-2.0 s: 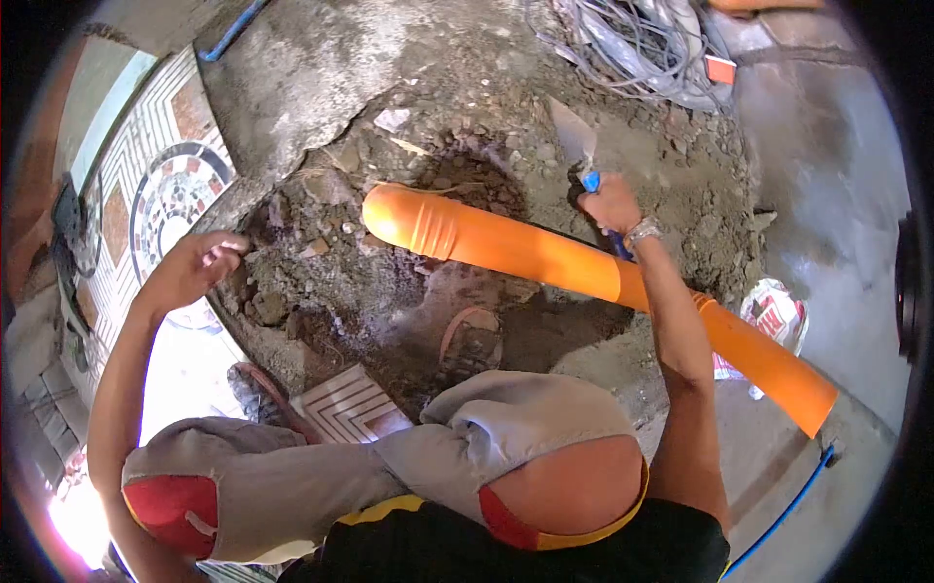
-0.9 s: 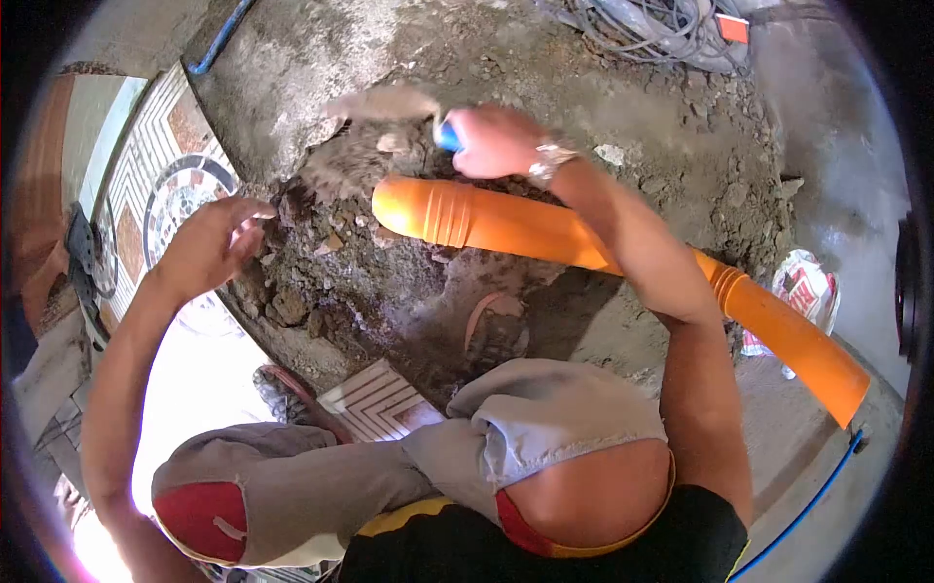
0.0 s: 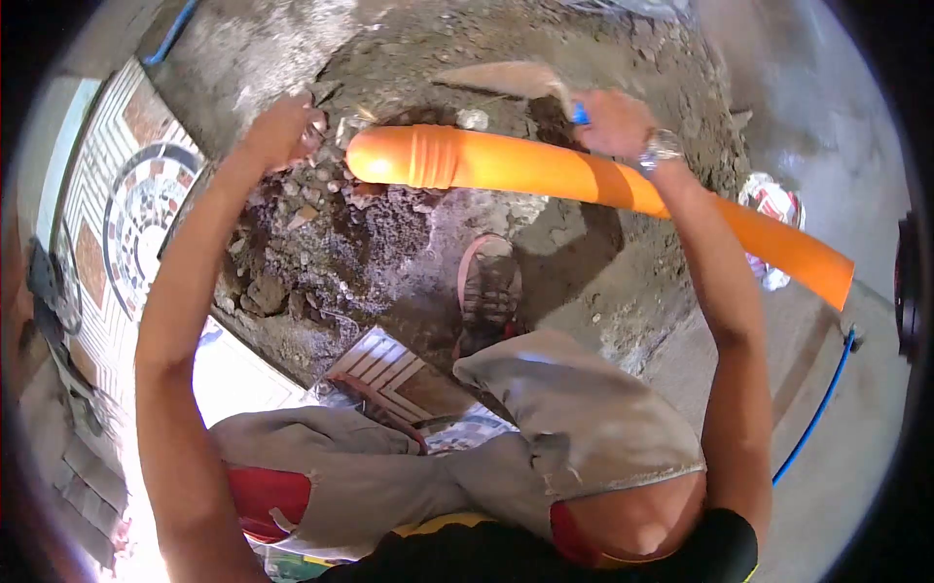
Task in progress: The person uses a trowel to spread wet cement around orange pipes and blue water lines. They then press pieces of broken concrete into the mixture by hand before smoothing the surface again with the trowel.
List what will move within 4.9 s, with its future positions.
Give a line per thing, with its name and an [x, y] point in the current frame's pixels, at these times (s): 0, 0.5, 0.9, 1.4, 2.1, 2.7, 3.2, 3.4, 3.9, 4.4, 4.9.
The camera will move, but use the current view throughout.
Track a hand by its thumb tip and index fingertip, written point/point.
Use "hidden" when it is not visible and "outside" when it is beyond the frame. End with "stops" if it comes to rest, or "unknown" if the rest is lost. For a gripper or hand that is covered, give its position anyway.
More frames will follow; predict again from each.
blue-handled metal trowel: [547, 87] [491, 76] [528, 96] [547, 65] [491, 50] [491, 241] [483, 257] [481, 249] [637, 304] [677, 311] [702, 229]
left hand: [311, 149]/[316, 129] [308, 117]/[324, 89] [300, 165]/[320, 137] [297, 200]/[315, 180] [288, 217]/[284, 185] [349, 199]/[338, 170] [348, 214]/[353, 187] [356, 204]/[358, 186] [323, 155]/[319, 144] [240, 160]/[245, 134] [257, 215]/[260, 201]
right hand: [592, 129]/[588, 113] [544, 112]/[540, 96] [569, 115]/[566, 106] [562, 96]/[564, 91] [512, 112]/[522, 91] [500, 293]/[507, 279] [487, 306]/[498, 285] [484, 301]/[499, 279] [617, 347]/[624, 345] [672, 318]/[659, 329] [698, 224]/[691, 237]

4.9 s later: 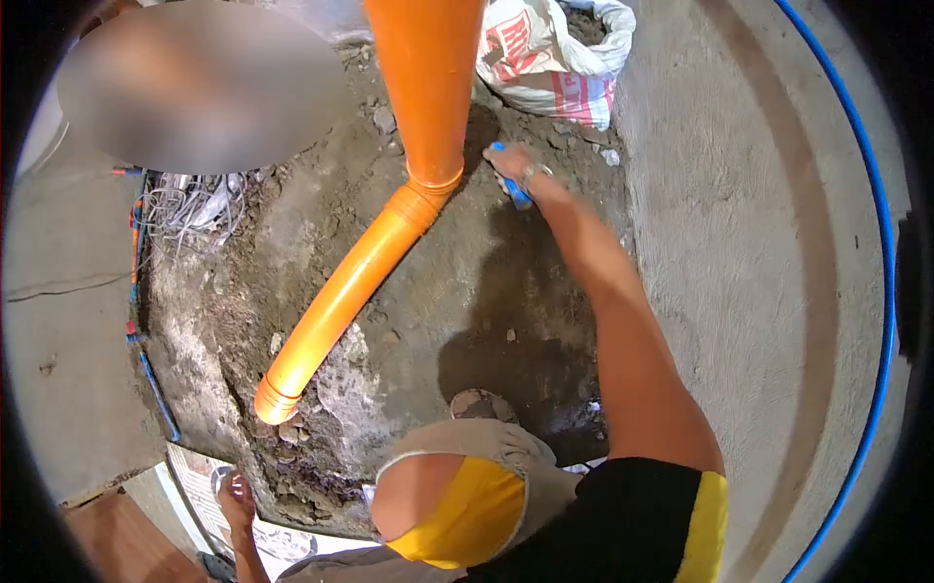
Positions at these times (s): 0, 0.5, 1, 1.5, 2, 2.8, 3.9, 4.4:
blue-handled metal trowel: [493, 149] [579, 235] [377, 433] [336, 456] [385, 457] [462, 381] [546, 190] [547, 178]
large broken concrete chunk: hidden hidden [284, 528] [282, 510] [281, 488] stops
left hand: [240, 481]/[239, 475] [271, 513]/[269, 506] [308, 554]/[301, 546] [296, 521]/[280, 516] [295, 490]/[266, 480] [286, 487]/[270, 480] [255, 438]/[252, 425] [247, 461]/[243, 450]
right hand: [484, 153]/[497, 167] [575, 254]/[591, 266] [392, 445]/[403, 426] [350, 469]/[357, 447] [400, 471]/[403, 450] [481, 410]/[488, 388] [572, 222]/[570, 200] [571, 209]/[573, 195]

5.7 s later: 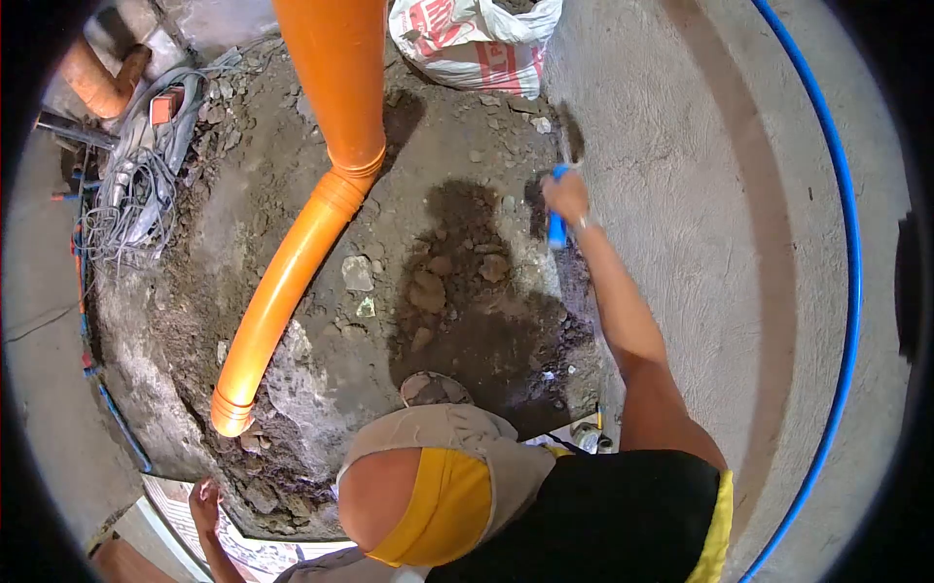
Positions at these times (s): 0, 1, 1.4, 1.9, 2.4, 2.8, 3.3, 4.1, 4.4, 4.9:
blue-handled metal trowel: [565, 157] [492, 113] [456, 237] [483, 261] [408, 339] [431, 229] [481, 315] [354, 329] [326, 443] [557, 291]
left hand: [214, 486]/[210, 476] [195, 490]/[189, 480] [156, 449]/[151, 441] [158, 445]/[156, 443] [163, 469]/[157, 461] [208, 561]/[206, 557] [175, 508]/[173, 499] [260, 536]/[255, 526] [252, 513]/[248, 503] [258, 518]/[256, 510]
right hand: [534, 186]/[544, 192] [505, 147]/[510, 135] [480, 263]/[485, 256] [490, 294]/[505, 287] [431, 369]/[441, 364] [440, 263]/[452, 257] [485, 353]/[493, 352] [351, 361]/[357, 364] [334, 460]/[344, 452] [495, 332]/[510, 325]

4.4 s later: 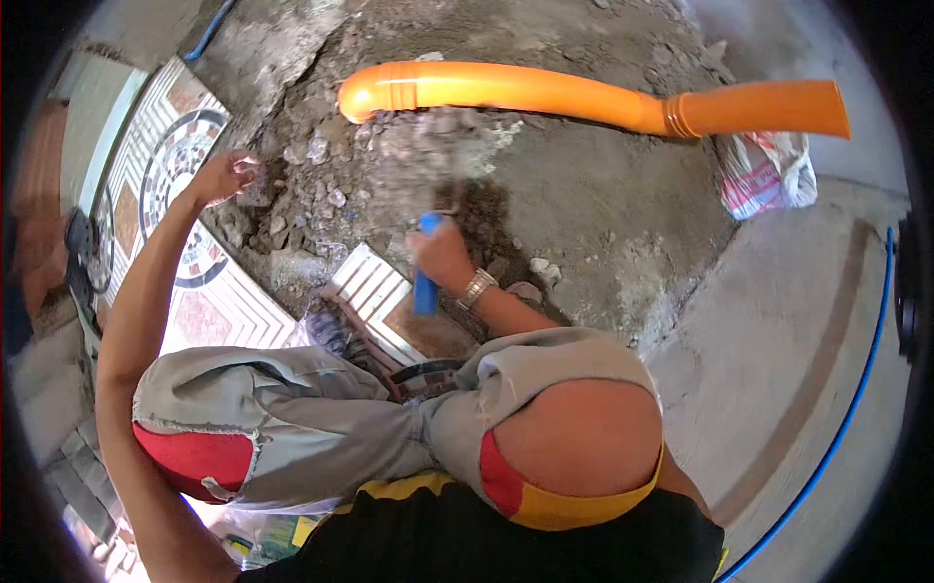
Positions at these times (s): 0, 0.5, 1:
blue-handled metal trowel: [435, 208] [697, 310] [636, 297]
left hand: [252, 179]/[260, 168] [227, 199]/[235, 191] [235, 176]/[242, 164]
right hand: [421, 227]/[433, 233] [644, 290]/[646, 298] [610, 295]/[606, 302]

